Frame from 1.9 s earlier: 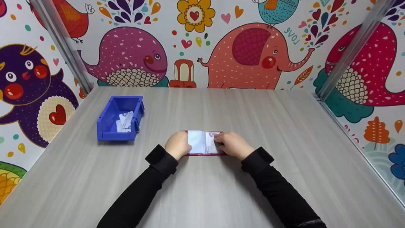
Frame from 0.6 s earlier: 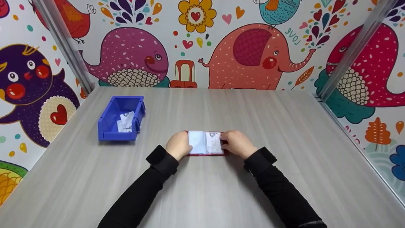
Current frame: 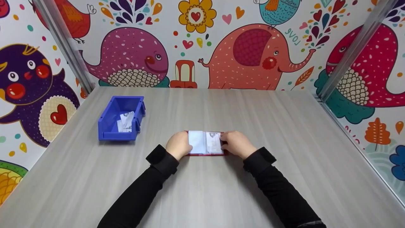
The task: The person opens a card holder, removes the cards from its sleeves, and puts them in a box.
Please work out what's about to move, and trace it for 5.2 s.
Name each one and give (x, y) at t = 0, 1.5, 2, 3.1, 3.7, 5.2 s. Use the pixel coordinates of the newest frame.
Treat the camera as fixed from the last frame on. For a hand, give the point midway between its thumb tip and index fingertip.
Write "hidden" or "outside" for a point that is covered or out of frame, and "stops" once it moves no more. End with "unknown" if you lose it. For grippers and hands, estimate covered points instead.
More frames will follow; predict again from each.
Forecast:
left hand: (188, 147) (203, 144) (203, 145) (204, 145) (205, 144) (207, 143)

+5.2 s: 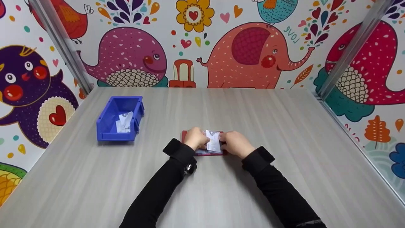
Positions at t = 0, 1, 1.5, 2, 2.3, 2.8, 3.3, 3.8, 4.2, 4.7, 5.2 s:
white printed card: (212, 141) (208, 140) (204, 140) (200, 141) (198, 140) (197, 141) (196, 138) (184, 126) (172, 119) (155, 115) (138, 112)
left hand: (206, 143) (201, 143) (198, 143) (194, 143) (192, 143) (191, 143) (189, 140) (177, 128) (165, 121) (149, 117) (130, 114)

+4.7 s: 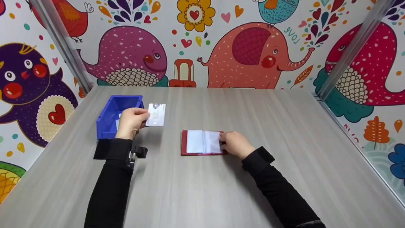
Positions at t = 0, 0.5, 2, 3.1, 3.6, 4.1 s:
white printed card: (156, 115) (138, 112) (123, 125) stops
left hand: (149, 116) (130, 113) (111, 117) (131, 115) (158, 123) (183, 138)

